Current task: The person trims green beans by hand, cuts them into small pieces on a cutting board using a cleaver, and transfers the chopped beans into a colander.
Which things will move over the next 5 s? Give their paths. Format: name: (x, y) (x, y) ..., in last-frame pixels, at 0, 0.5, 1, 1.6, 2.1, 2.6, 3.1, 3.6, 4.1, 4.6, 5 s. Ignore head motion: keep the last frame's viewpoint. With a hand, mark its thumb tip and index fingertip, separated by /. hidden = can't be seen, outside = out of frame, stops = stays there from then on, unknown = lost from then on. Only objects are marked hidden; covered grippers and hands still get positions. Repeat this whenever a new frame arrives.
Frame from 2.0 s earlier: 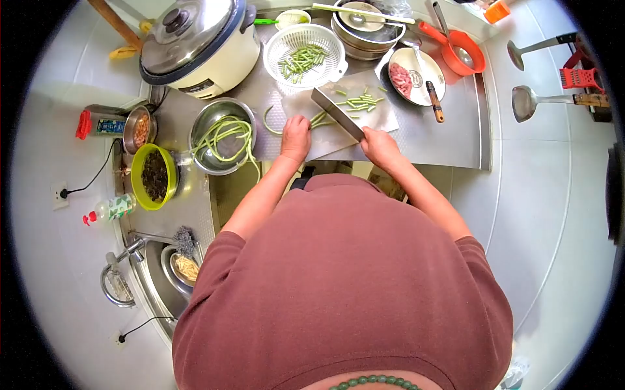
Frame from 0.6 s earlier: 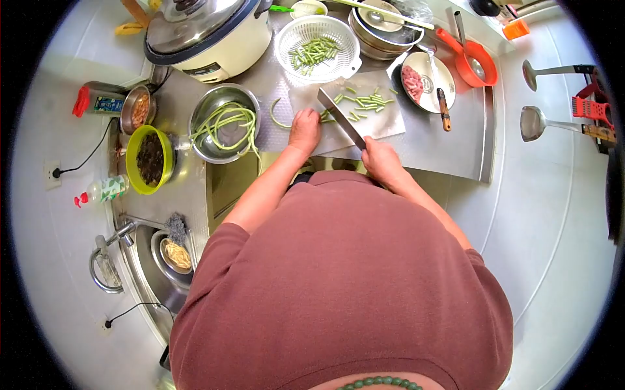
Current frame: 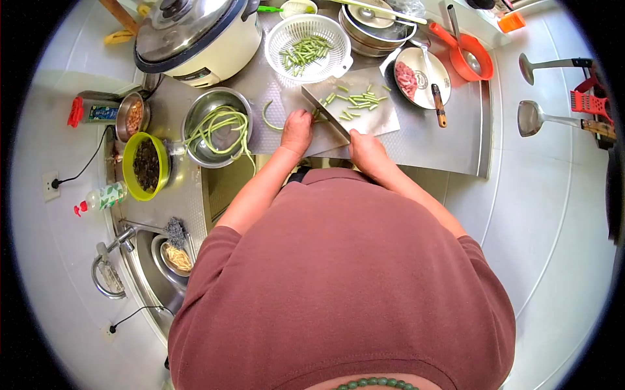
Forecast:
cleaver with wooden handle: (327, 115) (336, 113) (345, 114) (344, 112) (337, 121) (332, 118) (331, 114) (350, 111) stops
bunch of long green beans: (314, 117) (316, 117) (324, 114) (318, 118) (315, 120) (316, 119) (316, 118) (318, 118) (328, 111) (321, 115) (320, 115)
left hand: (308, 122)/(310, 120) (309, 123)/(310, 123) (319, 121)/(319, 118) (312, 128)/(311, 125) (312, 126)/(311, 124) (311, 126)/(311, 125) (312, 125)/(311, 124) (314, 124)/(314, 124) (326, 123)/(324, 115) (314, 125)/(313, 122) (314, 123)/(313, 122)
right hand: (354, 142)/(354, 141) (362, 139)/(364, 136) (367, 143)/(370, 139) (367, 144)/(368, 137) (363, 151)/(364, 146) (359, 144)/(359, 142) (359, 140)/(359, 136) (375, 139)/(376, 134) (375, 140)/(376, 135) stops

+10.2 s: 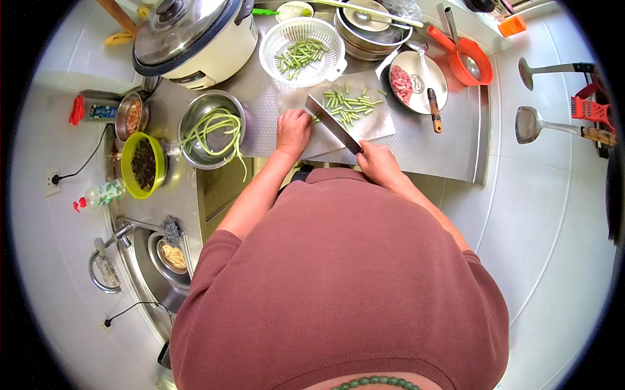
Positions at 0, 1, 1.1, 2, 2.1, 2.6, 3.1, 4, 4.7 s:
right hand: (361, 155)/(361, 148) (354, 149)/(355, 145) (355, 147)/(356, 145) (367, 150)/(367, 144) (367, 150)/(367, 143) (367, 150)/(367, 144) (360, 156)/(359, 149) (357, 150)/(358, 146) (368, 145)/(367, 136)

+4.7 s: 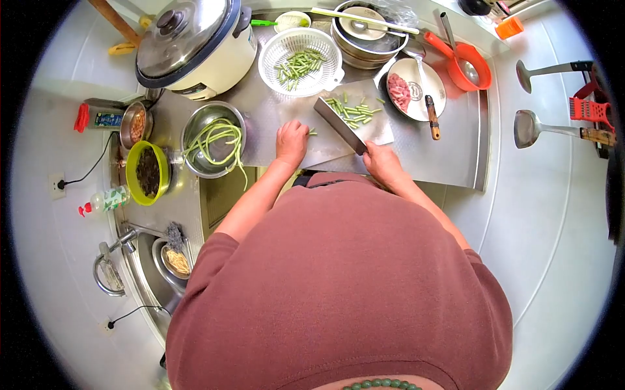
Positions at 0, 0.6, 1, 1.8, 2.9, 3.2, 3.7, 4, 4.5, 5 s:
cleaver with wooden handle: (341, 127) (341, 126) (339, 126) (335, 136) (333, 131) (344, 126) (344, 129) (336, 134) (329, 144) (327, 145)
left hand: (306, 134)/(306, 134) (298, 126)/(298, 117) (308, 135)/(308, 126) (311, 134)/(312, 130) (311, 132)/(311, 132) (317, 135)/(317, 134) (299, 131)/(302, 125) (303, 136)/(303, 132) (298, 136)/(298, 135) (298, 136)/(298, 137)
right hand: (366, 154)/(364, 145) (366, 154)/(366, 149) (365, 154)/(366, 149) (361, 164)/(361, 160) (359, 157)/(360, 151) (367, 154)/(367, 147) (368, 158)/(370, 153) (361, 164)/(363, 157) (355, 173)/(354, 165) (352, 172)/(352, 168)

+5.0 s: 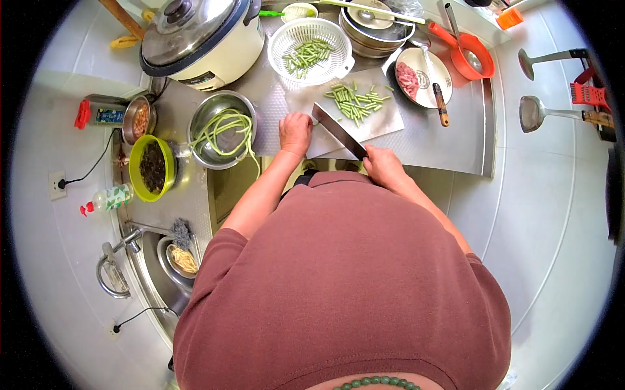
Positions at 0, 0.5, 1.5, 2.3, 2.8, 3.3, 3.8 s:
cleaver with wooden handle: (340, 132) (342, 130) (409, 133) (412, 120) (396, 111) (385, 112) (392, 115)
pile of chopped green beans: (355, 101) (355, 101) (373, 103) (348, 95) (364, 106) (364, 110) (360, 113)
left hand: (309, 124)/(309, 125) (310, 124)/(309, 125) (376, 101)/(379, 97) (381, 96)/(380, 93) (362, 104)/(361, 98) (356, 97)/(361, 89) (350, 100)/(352, 94)
right hand: (366, 158)/(366, 154) (366, 156)/(368, 153) (417, 168)/(419, 163) (421, 153)/(423, 147) (406, 144)/(408, 136) (397, 144)/(398, 134) (403, 147)/(400, 145)

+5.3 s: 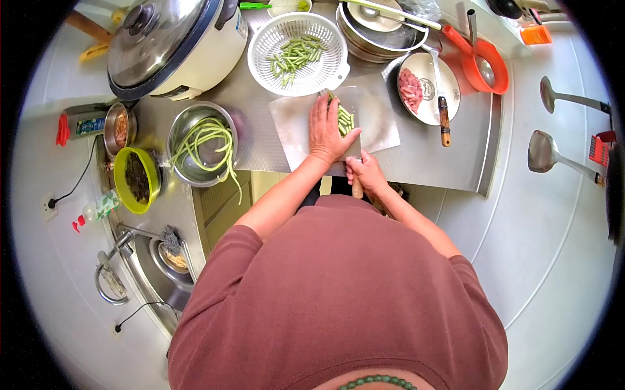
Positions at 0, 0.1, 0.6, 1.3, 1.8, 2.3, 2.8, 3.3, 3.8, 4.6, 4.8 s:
cleaver with wooden handle: (351, 141) (350, 142) (349, 138) (361, 138) (317, 88) (315, 81) (317, 79) (322, 84) (327, 91) (331, 75) (319, 62)
pile of chopped green beans: (344, 120) (340, 119) (333, 127) (283, 185) (236, 150) (296, 86) (303, 89) (241, 128) stops
left hand: (358, 131)/(336, 98) (357, 130)/(335, 99) (354, 131)/(336, 103) (371, 134)/(347, 99) (330, 77)/(301, 55) (284, 32)/(298, 39) (275, 33)/(293, 35) (322, 94)/(335, 75) (319, 74)/(325, 58) (313, 58)/(311, 40) (319, 86)/(313, 61)
right hand: (347, 159)/(348, 159) (345, 159)/(347, 159) (344, 162)/(347, 161) (359, 172)/(365, 171) (325, 120)/(332, 120) (324, 79)/(328, 91) (333, 78)/(337, 88) (335, 80)/(335, 85) (348, 89)/(350, 96) (350, 79)/(351, 87) (332, 73)/(331, 79)

